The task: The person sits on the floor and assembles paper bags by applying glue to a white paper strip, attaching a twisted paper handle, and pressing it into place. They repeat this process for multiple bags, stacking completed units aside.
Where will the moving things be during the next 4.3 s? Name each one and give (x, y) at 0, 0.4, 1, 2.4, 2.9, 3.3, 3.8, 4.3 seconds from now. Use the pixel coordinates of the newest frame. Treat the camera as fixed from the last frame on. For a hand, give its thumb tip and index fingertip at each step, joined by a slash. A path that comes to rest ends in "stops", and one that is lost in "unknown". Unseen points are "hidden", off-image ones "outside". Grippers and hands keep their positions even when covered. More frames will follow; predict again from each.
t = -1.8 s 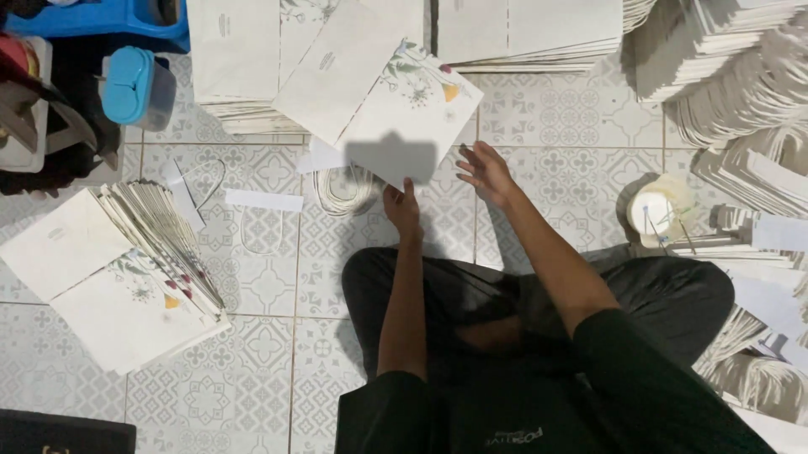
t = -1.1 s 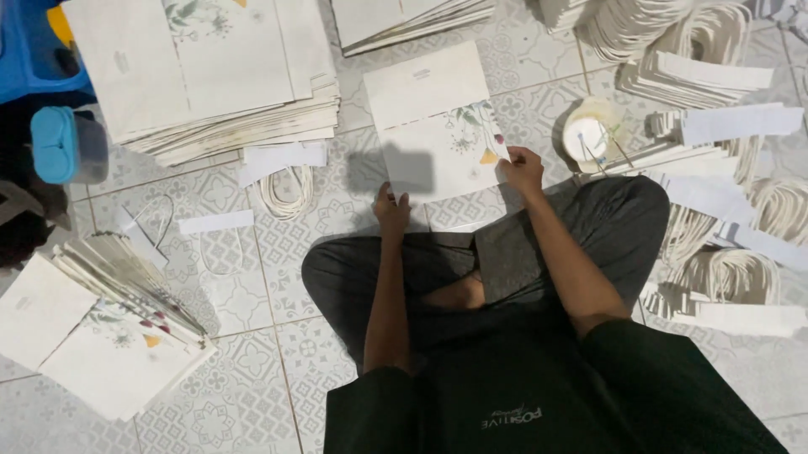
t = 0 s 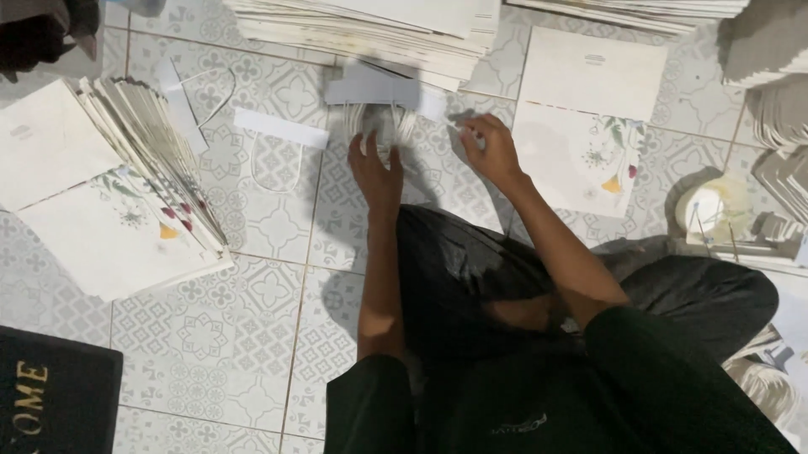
twisted paper handle with white strip: hidden (368, 89) (397, 93) (555, 167) (588, 193) (593, 191) (598, 186) (594, 180)
thin glue brush: (701, 227) (701, 227) (701, 227) (701, 227) (688, 212) (665, 216) (695, 205) (693, 204)
left hand: (396, 149)/(376, 130) (381, 143)/(355, 122) (371, 139)/(341, 129) (555, 155)/(558, 150) (573, 186)/(586, 178) (575, 181)/(583, 186) (572, 175)/(577, 197) (579, 173)/(584, 184)
right hand: (462, 131)/(460, 125) (409, 92)/(416, 78) (433, 103)/(437, 76) (595, 182)/(606, 168) (682, 221)/(694, 210) (655, 234)/(668, 226) (694, 224)/(692, 219) (695, 228)/(690, 225)

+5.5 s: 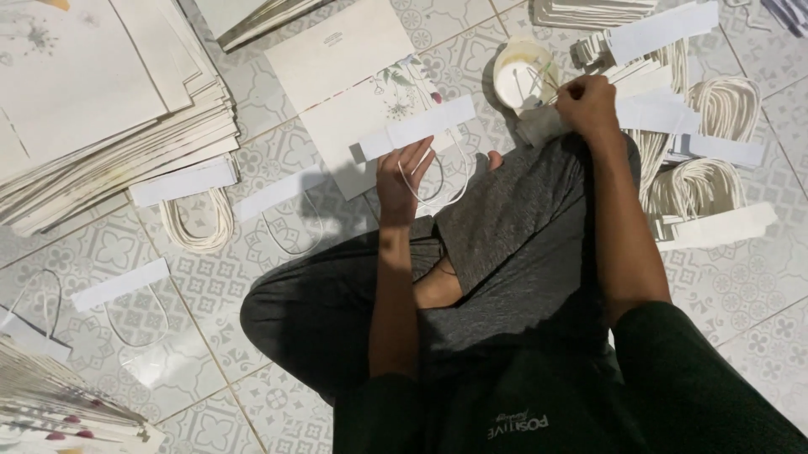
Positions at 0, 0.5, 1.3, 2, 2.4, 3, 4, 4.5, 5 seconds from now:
thin glue brush: (553, 86) (522, 107) (441, 148) (460, 139) (467, 133) (436, 148) (417, 154) (439, 147) (423, 153)
left hand: (421, 158)/(417, 161) (405, 147)/(408, 136) (402, 150)/(404, 159) stops
right hand: (563, 95)/(563, 92) (534, 129)/(526, 123) (464, 164)/(456, 162) (480, 153)/(473, 152) (491, 151)/(483, 148) (456, 166)/(449, 164) (445, 166)/(439, 166) (461, 160)/(454, 158) (446, 164)/(440, 162)

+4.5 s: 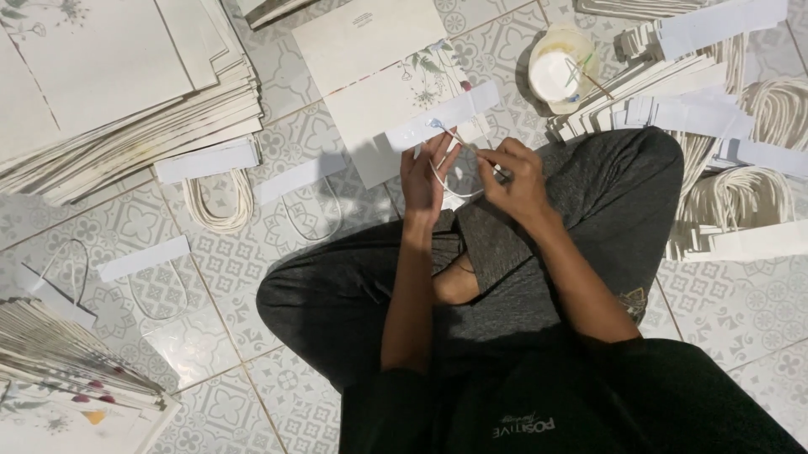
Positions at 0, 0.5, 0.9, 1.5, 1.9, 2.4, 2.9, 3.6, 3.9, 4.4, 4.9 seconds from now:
thin glue brush: (461, 141) (444, 147) (442, 147) (464, 134) (458, 137) (461, 138) (495, 121) (499, 121) (479, 136) (491, 123) (488, 124)
left hand: (424, 146)/(422, 155) (427, 147)/(425, 156) (424, 146)/(423, 155) (420, 144)/(420, 154) (415, 145)/(415, 154) (414, 147)/(411, 156) (412, 146)/(408, 156) stops
right hand: (484, 156)/(477, 153) (468, 159)/(462, 156) (467, 161)/(459, 158) (484, 153)/(479, 148) (477, 156)/(469, 151) (481, 156)/(475, 153) (507, 143)/(501, 137) (511, 140)/(505, 136) (489, 152)/(484, 148) (504, 142)/(497, 139) (501, 145)/(496, 142)

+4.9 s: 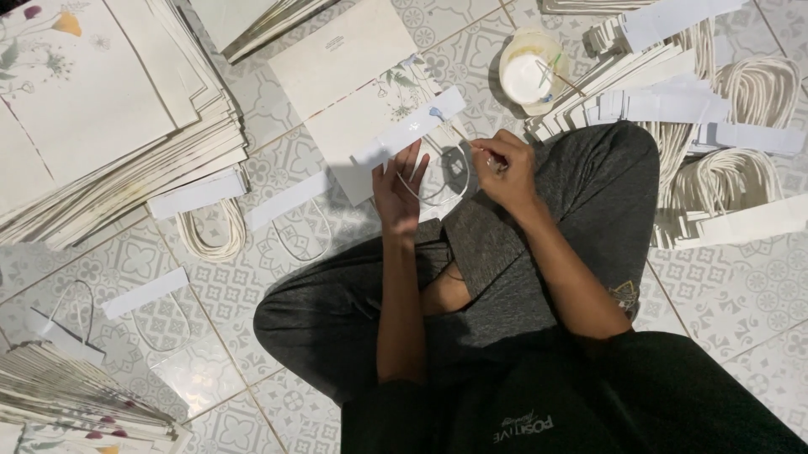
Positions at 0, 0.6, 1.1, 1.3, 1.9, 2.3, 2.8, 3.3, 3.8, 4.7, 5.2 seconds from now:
twisted paper handle with white strip: (409, 129) (414, 131) (411, 129) (412, 129) (410, 123) (416, 111) (405, 154) (415, 163) (398, 188) (396, 160) (397, 155)
thin glue brush: (458, 131) (413, 161) (493, 113) (522, 86) (515, 111) stops
left hand: (389, 160)/(388, 172) (404, 155)/(405, 161) (396, 152)/(399, 159) (396, 150)/(399, 157) (391, 150)/(398, 151) (376, 172)/(361, 171) (382, 181)/(374, 160) (362, 169)/(363, 163) (352, 159)/(349, 150) (348, 151)/(346, 148) (358, 154)/(359, 150)
right hand: (479, 149)/(473, 146) (439, 170)/(427, 172) (505, 126)/(497, 120) (536, 105)/(535, 99) (466, 132)/(457, 145) (417, 170)/(412, 168) (404, 209)/(403, 204) (417, 220)/(414, 215) (407, 230)/(404, 229) (397, 197)/(395, 197) (407, 197)/(414, 188)

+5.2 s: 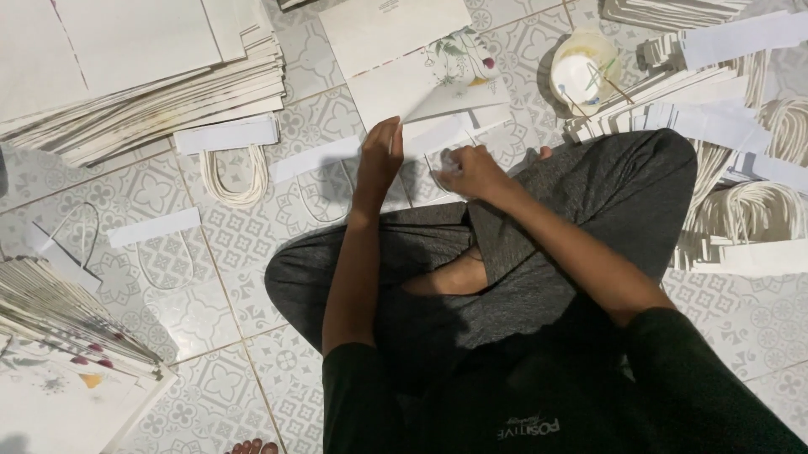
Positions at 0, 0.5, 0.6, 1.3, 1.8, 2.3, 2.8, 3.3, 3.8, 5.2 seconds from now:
twisted paper handle with white strip: (437, 135) (442, 138) (442, 139) (440, 137) (440, 138) (439, 139) (441, 139) (445, 158) hidden (436, 179)
left hand: (400, 126)/(400, 123) (412, 143)/(411, 136) (412, 142)/(409, 134) (409, 141)/(408, 135) (410, 140)/(409, 132) (409, 142)/(410, 136) (412, 144)/(411, 140) (413, 160)/(416, 150) (413, 159)/(421, 148) (303, 173)/(297, 180)
right hand: (440, 179)/(447, 172) (476, 149)/(482, 146) (477, 150)/(481, 148) (479, 151)/(481, 148) (479, 152)/(481, 151) (479, 152)/(481, 151) (480, 153)/(481, 152) (480, 149)/(484, 148) (430, 167)/(422, 142) (420, 163)/(413, 142)

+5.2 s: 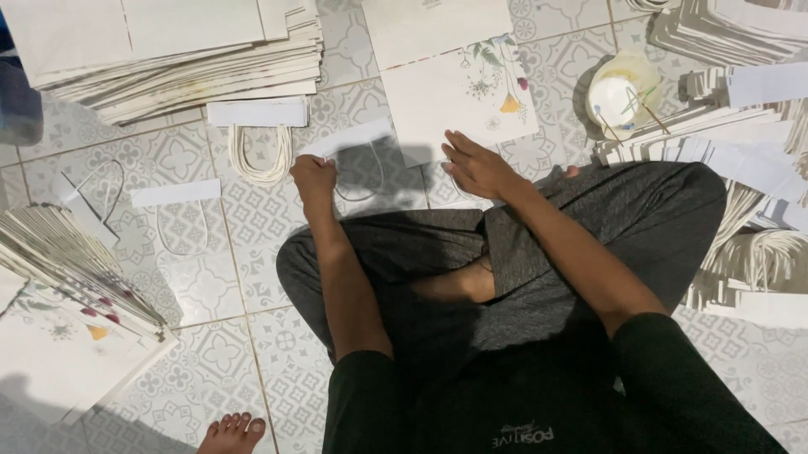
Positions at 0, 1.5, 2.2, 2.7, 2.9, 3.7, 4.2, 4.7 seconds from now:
twisted paper handle with white strip: (346, 140) (492, 131) (500, 129) (495, 129) stops
thin glue brush: (609, 126) (623, 113) (628, 112) (636, 111) (641, 108) (653, 108) (656, 102) (505, 136)
left hand: (330, 163)/(323, 170) (461, 135)/(490, 155) (480, 133)/(494, 147) (475, 135)/(488, 145) (475, 134)/(479, 136) (477, 133)/(485, 137) (473, 136)/(476, 132) (481, 135)/(481, 126)
right hand: (449, 168)/(444, 147) (609, 128)/(621, 114) (640, 122)/(641, 124) (651, 131)/(646, 128) (647, 136)/(642, 134) (667, 131)/(664, 130) (671, 117)/(673, 115) (524, 147)/(523, 145)

